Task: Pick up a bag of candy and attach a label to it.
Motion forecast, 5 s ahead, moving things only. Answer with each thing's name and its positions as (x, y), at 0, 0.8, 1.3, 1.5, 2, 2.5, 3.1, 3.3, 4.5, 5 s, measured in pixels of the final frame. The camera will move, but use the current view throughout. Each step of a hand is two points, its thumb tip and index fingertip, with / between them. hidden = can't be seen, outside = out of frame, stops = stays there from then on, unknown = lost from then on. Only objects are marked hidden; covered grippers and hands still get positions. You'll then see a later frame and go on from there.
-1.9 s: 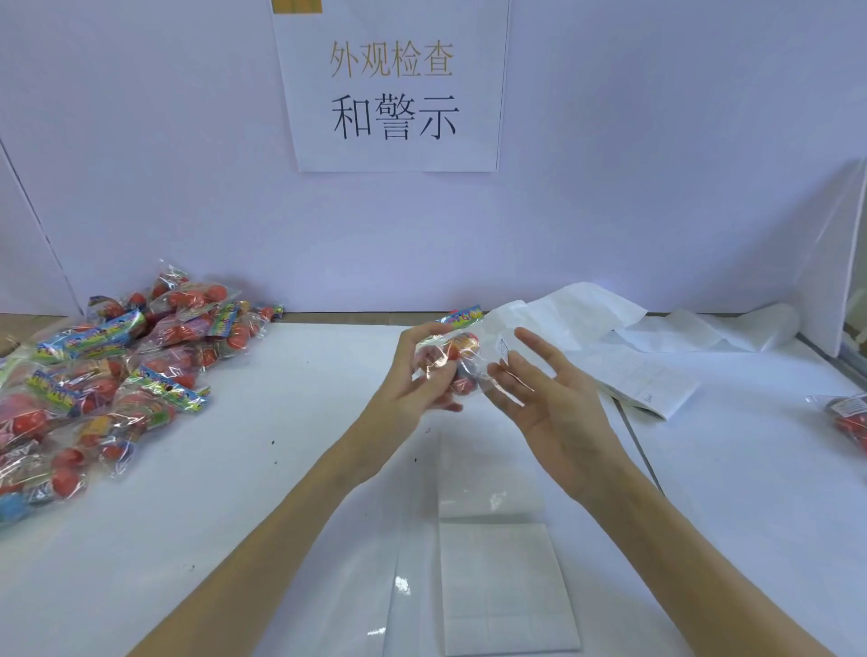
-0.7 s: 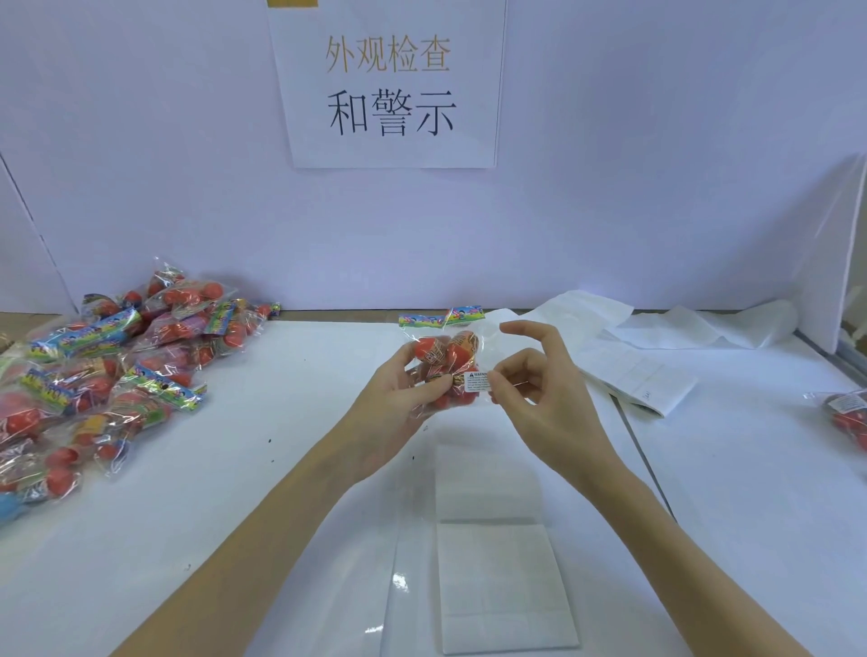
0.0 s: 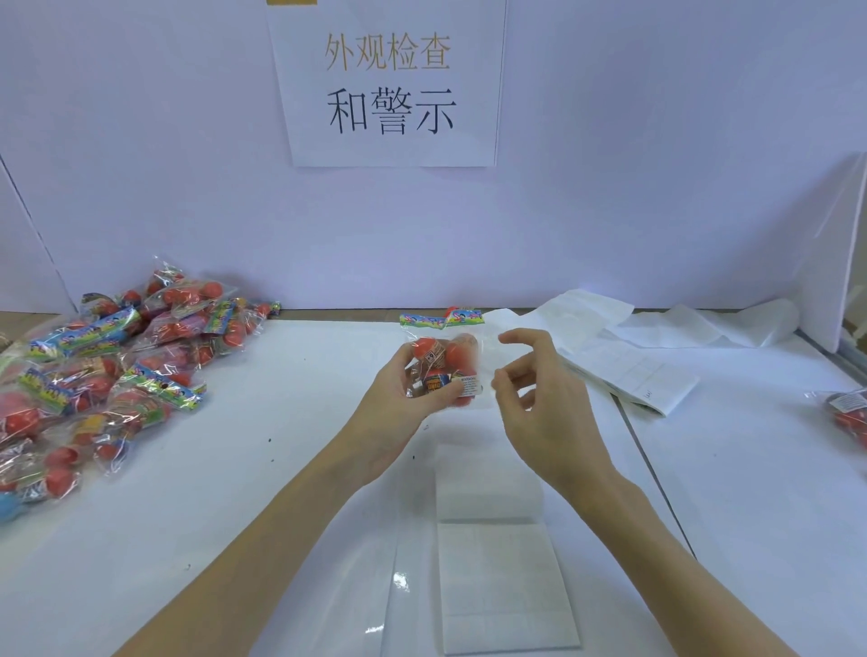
clear bag of red candy eggs: hidden hidden hidden hidden (275, 357) (425, 360) (457, 389) (466, 393) (471, 409) (473, 386)
clear bag of red candy eggs: (130, 415) (130, 415) (130, 415) (111, 429) (227, 387) (325, 394) stops
left hand: (469, 383)/(449, 345) (451, 358)/(469, 353) (309, 354)/(283, 316) (240, 371)/(196, 332) (301, 365)/(311, 351) (420, 380)/(431, 367) (438, 345)/(439, 342) (436, 348)/(431, 373) (455, 362)/(442, 374) (432, 348)/(440, 355)
right hand: (498, 377)/(500, 344) (472, 367)/(463, 393) (483, 368)/(434, 355) (456, 387)/(414, 394) (459, 389)/(421, 397) (505, 363)/(490, 349) (488, 362)/(469, 359) (508, 345)/(473, 360) (511, 346)/(472, 363) (479, 381)/(475, 386)

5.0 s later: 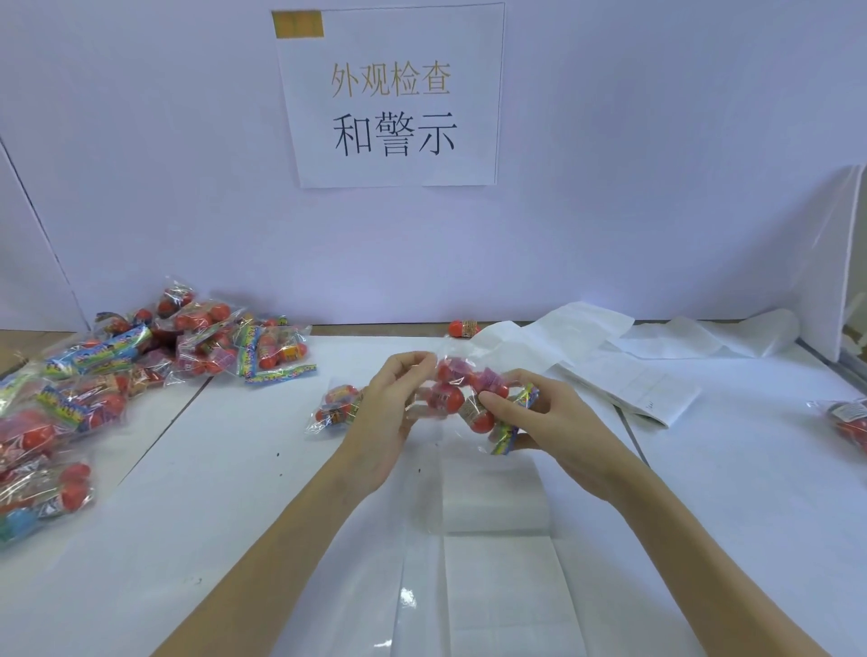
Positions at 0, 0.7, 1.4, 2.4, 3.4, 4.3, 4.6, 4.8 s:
clear bag of red candy eggs: (477, 400) (476, 368) (475, 412) (466, 400) (419, 369) (433, 375) (435, 377) (420, 373)
long white label backing strip: (494, 494) (494, 494) (494, 494) (494, 494) (490, 427) (469, 430) stops
small white printed label: hidden hidden hidden hidden hidden (488, 394) (487, 401) (493, 367)
left hand: (436, 362)/(444, 369) (444, 359)/(454, 363) (443, 372)/(444, 389) (421, 358)/(429, 379) (447, 366)/(446, 363) (459, 386)/(458, 394) (463, 387)/(462, 396) (443, 368)/(453, 386)
right hand: (482, 395)/(478, 399) (517, 354)/(484, 371) (500, 375)/(483, 378) (478, 399)/(478, 398) (487, 412)/(504, 407) (494, 393)/(484, 383) (496, 396)/(488, 394) (508, 369)/(505, 365)

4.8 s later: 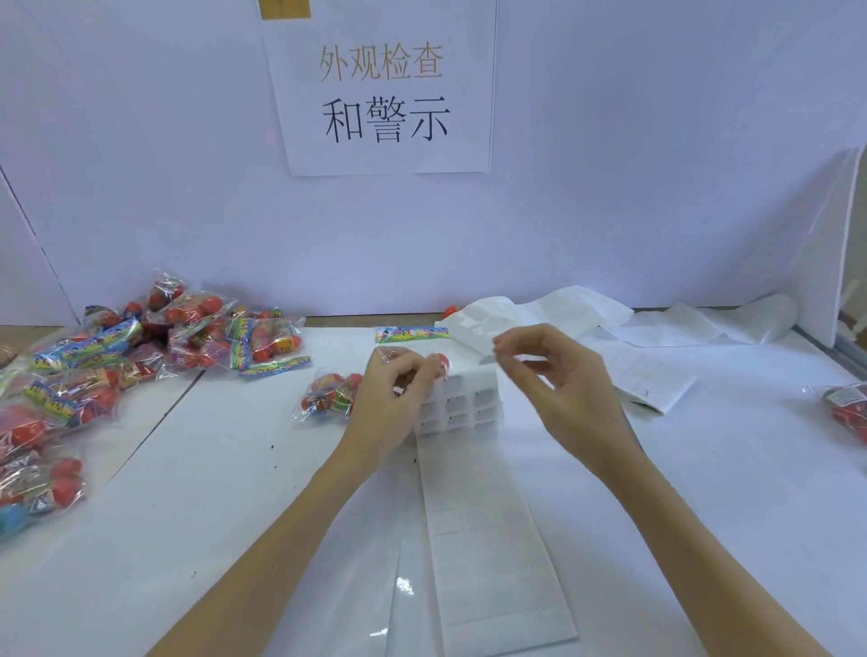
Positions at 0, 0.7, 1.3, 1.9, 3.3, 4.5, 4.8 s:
clear bag of red candy eggs: (415, 363) (439, 366) (441, 370) (447, 359) hidden hidden hidden
clear bag of red candy eggs: (333, 397) (333, 397) (333, 397) (333, 397) (360, 388) (458, 394) (451, 388)
long white label backing strip: (459, 420) (472, 479) stops
small white printed label: (488, 356) (472, 390) (470, 394) (469, 378) hidden hidden hidden
left hand: (438, 357)/(448, 375) (454, 376)/(467, 349) (465, 390)/(472, 355) (465, 375)/(454, 321) (377, 395)/(353, 380) (417, 345)/(425, 372) (412, 337)/(424, 361)
right hand: (503, 357)/(500, 354) (484, 386)/(490, 341) (482, 387)/(486, 345) (503, 356)/(480, 382) (547, 334)/(489, 306) (495, 355)/(461, 376) (483, 371)/(470, 378)

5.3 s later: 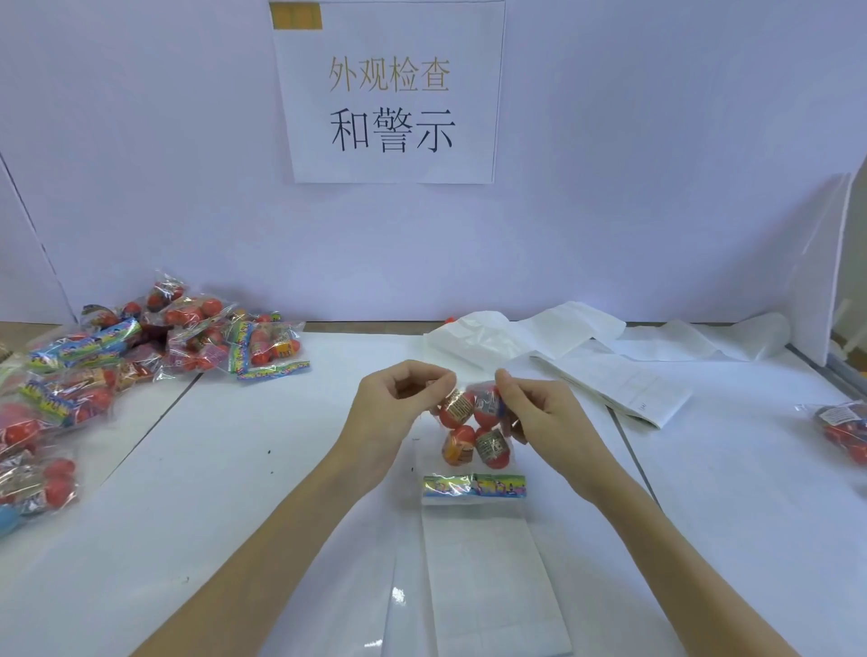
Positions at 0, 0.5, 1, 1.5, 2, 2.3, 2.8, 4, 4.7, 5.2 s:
clear bag of red candy eggs: (474, 436) (469, 415) (454, 385) (466, 393) (472, 393) (456, 386) (447, 373) (430, 363) (452, 370) (452, 375)
long white label backing strip: (474, 509) (474, 509) (474, 509) (474, 509) (474, 509) (474, 509) (474, 509) (464, 416) (461, 428) (456, 428)
left hand: (454, 378)/(451, 381) (423, 367)/(430, 358) (415, 353)/(429, 370) (414, 372)/(433, 369) (455, 370)/(449, 372) (439, 358)/(435, 354) (448, 383)/(451, 356) (448, 379)/(444, 393) (453, 392)/(456, 392) (444, 376)/(454, 400)
right hand: (498, 371)/(483, 413) (477, 391)/(481, 392) (489, 369)/(468, 395) (506, 384)/(487, 399) (511, 359)/(480, 376) (473, 396)/(471, 395) (483, 372)/(466, 392) (473, 406)/(478, 376) (477, 406)/(475, 398) (477, 402)/(465, 382)

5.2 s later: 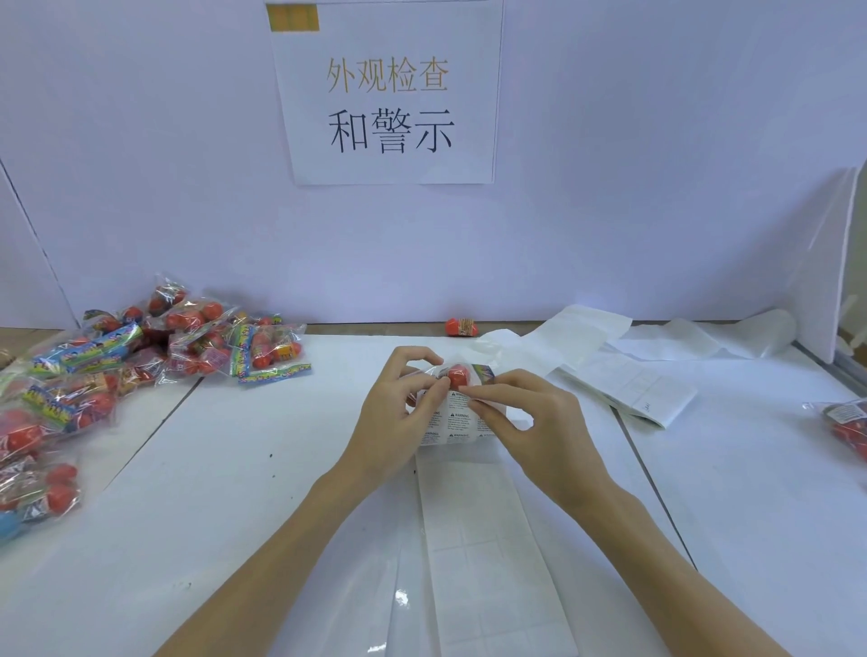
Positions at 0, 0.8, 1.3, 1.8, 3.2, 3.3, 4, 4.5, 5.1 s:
clear bag of red candy eggs: (454, 377) (410, 341) (447, 350) (449, 353) (748, 192) hidden hidden hidden hidden
clear bag of red candy eggs: (270, 351) (270, 351) (270, 351) (270, 351) (270, 351) (270, 351) (343, 367) (369, 370) (461, 386)
long white label backing strip: (458, 431) (473, 487) stops
small white printed label: hidden (517, 349) (478, 376) (473, 382) hidden hidden hidden hidden hidden
left hand: (445, 378)/(456, 401) (416, 358)/(408, 332) (469, 385)/(448, 342) (460, 379)/(448, 348) (378, 371)/(375, 351) (351, 374)/(337, 355) (388, 396)/(348, 360) (388, 384)/(368, 379) (439, 359)/(443, 370)
right hand: (479, 404)/(467, 383) (529, 358)/(519, 348) (485, 379)/(481, 369) (483, 385)/(476, 373) (618, 300)/(554, 265) (566, 327)/(509, 289) (515, 363)/(476, 356) (504, 379)/(475, 370) (480, 378)/(467, 375)

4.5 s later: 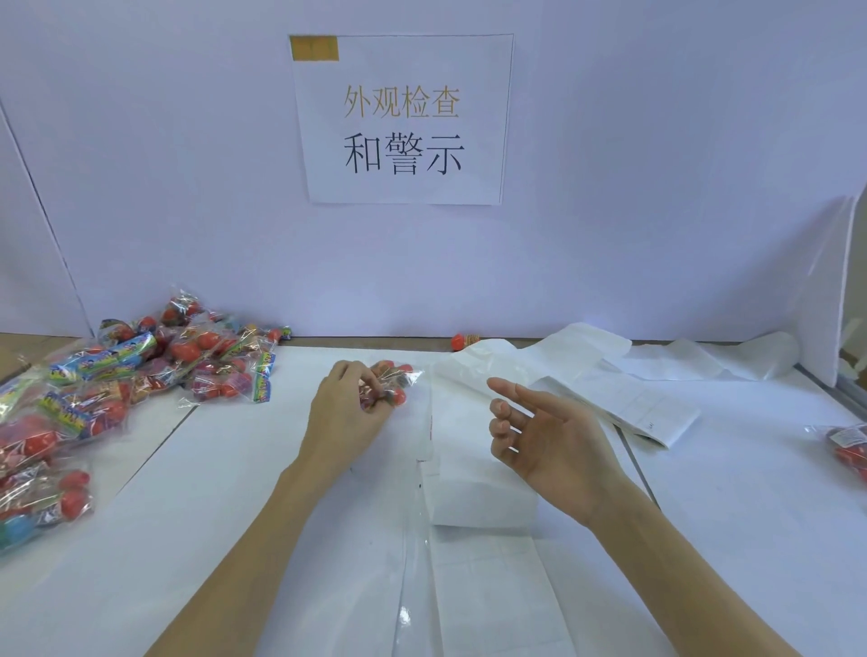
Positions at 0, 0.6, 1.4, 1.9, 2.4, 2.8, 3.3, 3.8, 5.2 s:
clear bag of red candy eggs: (379, 385) (470, 403) (497, 427) (485, 437) (480, 412) (481, 427) (489, 414) (480, 399) (457, 388)
left hand: (394, 398)/(376, 392) (446, 375)/(450, 385) (415, 362)/(430, 379) (468, 392)/(471, 405) (427, 379)/(432, 386) (451, 382)/(463, 391) (448, 380)/(456, 394) (464, 396)/(465, 397) (464, 385)/(458, 388)
right hand: (511, 396)/(481, 387) (486, 394)/(474, 391) (526, 370)/(500, 382) (500, 383)/(487, 387) (474, 405)/(472, 402) (501, 385)/(508, 444) (521, 370)/(493, 400) (510, 381)/(498, 389) (457, 438)/(451, 422)

